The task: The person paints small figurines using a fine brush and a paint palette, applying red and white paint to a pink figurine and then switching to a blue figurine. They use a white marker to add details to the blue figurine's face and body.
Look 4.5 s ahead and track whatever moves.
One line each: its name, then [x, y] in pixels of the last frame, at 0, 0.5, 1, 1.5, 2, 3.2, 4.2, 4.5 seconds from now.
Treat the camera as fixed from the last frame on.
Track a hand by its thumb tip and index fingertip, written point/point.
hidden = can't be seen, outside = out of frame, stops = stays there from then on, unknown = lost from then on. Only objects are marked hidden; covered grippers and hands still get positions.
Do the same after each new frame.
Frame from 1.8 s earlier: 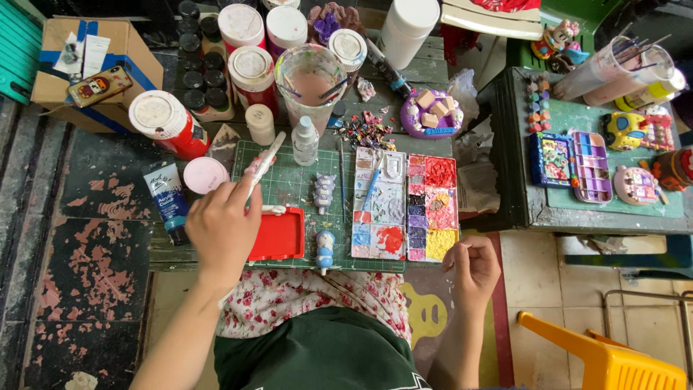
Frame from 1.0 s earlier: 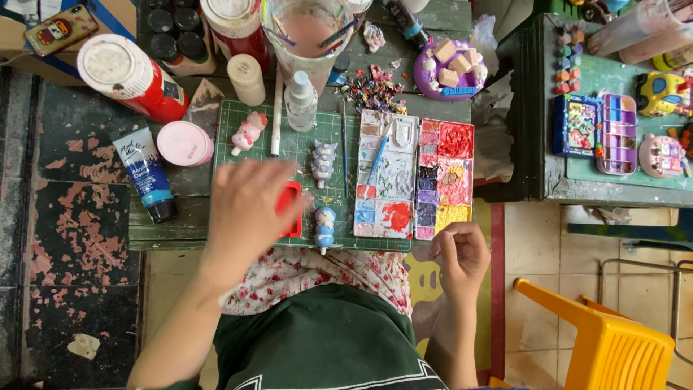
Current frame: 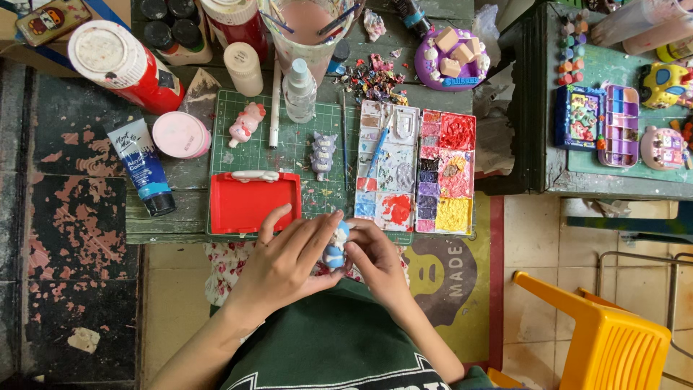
white marker pen: [275, 101] [275, 101] [275, 101] [275, 101] [275, 101] [329, 199] [365, 210] [351, 213]
blue figurine: [337, 247] [339, 252] [334, 245] [330, 222] [326, 218] stops
small white marker cap: [273, 139] [273, 139] [273, 139] [273, 139] [273, 139] [271, 226] [321, 242] [299, 246]
left hand: [340, 270]/[334, 211] [349, 287]/[335, 218] [337, 275]/[328, 215] [340, 251]/[324, 201] [297, 171]/[275, 148] [277, 230]/[264, 216] [328, 247]/[321, 233] [326, 249]/[318, 233]
right hand: [348, 246]/[344, 223] [352, 249]/[344, 230] [346, 246]/[342, 223] [357, 237]/[361, 209] [375, 231]/[374, 211] [319, 204]/[308, 199] [364, 211]/[390, 193] [370, 214]/[376, 200]

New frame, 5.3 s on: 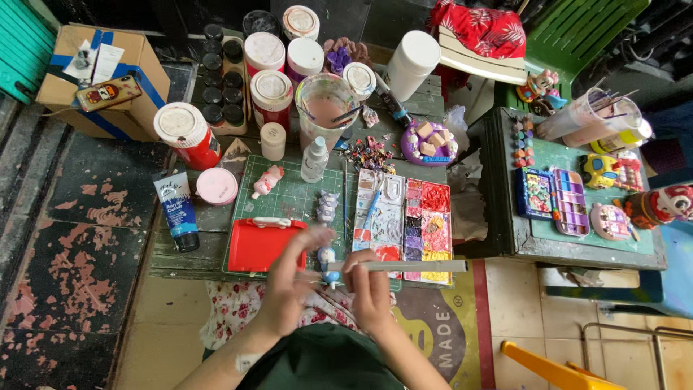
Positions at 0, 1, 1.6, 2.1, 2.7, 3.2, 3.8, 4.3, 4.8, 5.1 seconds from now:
white marker pen: [396, 265] [212, 221] [208, 225] [244, 239] [605, 296] [432, 268] [419, 282] [417, 294] [441, 333] [443, 354]
blue figurine: [328, 263] [328, 263] [328, 263] [328, 263] [328, 263] [328, 263] [332, 267] [339, 278] [345, 304] [347, 315]
small white marker cap: hidden hidden hidden hidden [260, 266] [284, 244] [311, 220] stops
thin dark blue paintbrush: [345, 197] [347, 179] [348, 151] [348, 102] stops
left hand: [321, 277]/[324, 230] [230, 269]/[243, 278] [225, 274]/[237, 281] [261, 282]/[264, 287] [270, 271]/[264, 297] [295, 198]/[289, 196] [336, 296]/[318, 249] [347, 316]/[335, 256] [342, 331]/[338, 292] [347, 346]/[334, 309]
right hand: [349, 268]/[339, 273] [353, 195]/[356, 198] [424, 122]/[433, 124] [361, 196]/[358, 174] [585, 265]/[560, 272] [416, 252]/[412, 257] [404, 268]/[395, 268] [386, 279]/[385, 281] [394, 309]/[390, 311] [396, 335]/[396, 328]

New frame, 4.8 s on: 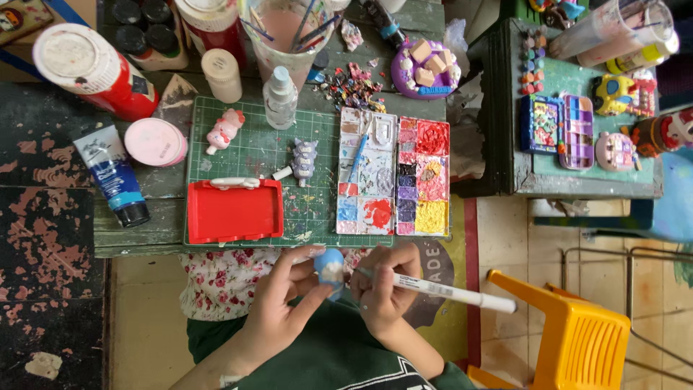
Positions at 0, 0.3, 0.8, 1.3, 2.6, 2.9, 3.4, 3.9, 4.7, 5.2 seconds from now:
white marker pen: [439, 290] [443, 321] [441, 328] [437, 339] [435, 337] [434, 338] [436, 337] [433, 338] stops
blue figurine: [330, 272] [331, 290] [326, 283] [327, 287] stops
left hand: [330, 291]/[323, 251] [336, 310]/[319, 273] [331, 303]/[325, 261] [333, 307]/[325, 267] [334, 308]/[326, 271] [335, 309]/[326, 271] [334, 308]/[324, 273] stops
right hand: [386, 266]/[382, 267] [390, 299]/[389, 288] [381, 294]/[378, 291] [376, 297]/[373, 297] stops

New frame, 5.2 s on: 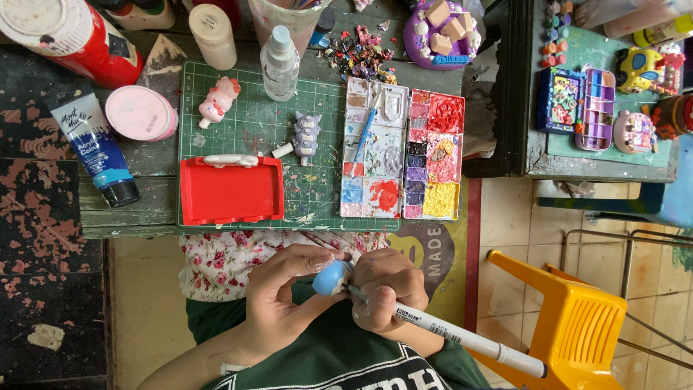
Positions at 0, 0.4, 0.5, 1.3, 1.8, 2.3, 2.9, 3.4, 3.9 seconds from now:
white marker pen: [445, 331] [445, 331] [445, 331] [463, 299] [430, 317] [436, 317] stops
blue figurine: [332, 278] [331, 279] [332, 279] [324, 257] [325, 254] [328, 262] stops
left hand: [338, 295]/[330, 260] [338, 295]/[330, 260] [339, 295]/[329, 260] [326, 277]/[324, 231] [322, 271]/[320, 226] [330, 281]/[329, 236] stops
right hand: [383, 286]/[379, 285] [382, 287]/[378, 285] [382, 286]/[378, 284] [428, 264]/[412, 266] [388, 285]/[378, 269] [385, 281]/[369, 271] [385, 279]/[369, 274] stops

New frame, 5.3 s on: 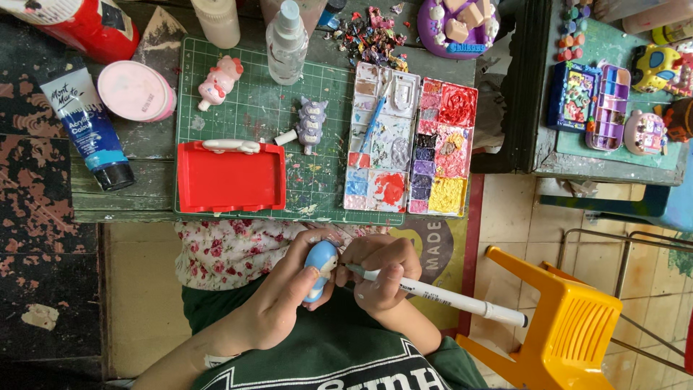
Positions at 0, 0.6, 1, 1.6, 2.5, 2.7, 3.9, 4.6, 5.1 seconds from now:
white marker pen: [439, 295] [436, 299] [437, 299] [437, 300] [437, 300] [437, 301] [438, 304] [431, 309] [432, 308]
right hand: [395, 271]/[373, 261] [391, 272]/[372, 264] [390, 271]/[372, 264] [391, 271]/[370, 266] [393, 270]/[372, 266] [390, 272]/[370, 268] [396, 274]/[372, 268] [375, 267]/[363, 266] [375, 265]/[364, 265]

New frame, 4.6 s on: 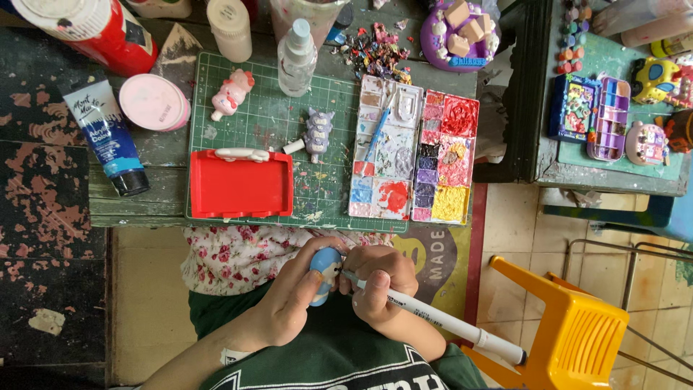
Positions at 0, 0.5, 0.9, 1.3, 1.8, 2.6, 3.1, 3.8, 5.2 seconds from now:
white marker pen: [434, 316] [435, 315] [435, 316] [435, 315] [436, 315] [437, 312] [435, 290] [429, 278] [437, 309]
blue figurine: [324, 272] [325, 271] [325, 270] [327, 271] [327, 272] [325, 272] [323, 266] [333, 230] [329, 244]
left hand: [317, 272]/[343, 249] [317, 270]/[345, 249] [319, 270]/[345, 249] [319, 270]/[346, 249] [320, 273]/[345, 250] [321, 273]/[346, 252] [316, 262]/[343, 242] [323, 249]/[324, 214] [344, 273]/[320, 268]
right hand: [379, 274]/[367, 273] [379, 272]/[368, 273] [378, 272]/[368, 274] [381, 274]/[369, 273] [384, 273]/[370, 273] [387, 274]/[372, 275] [400, 264]/[377, 264] [409, 237]/[399, 234] [388, 273]/[376, 267]

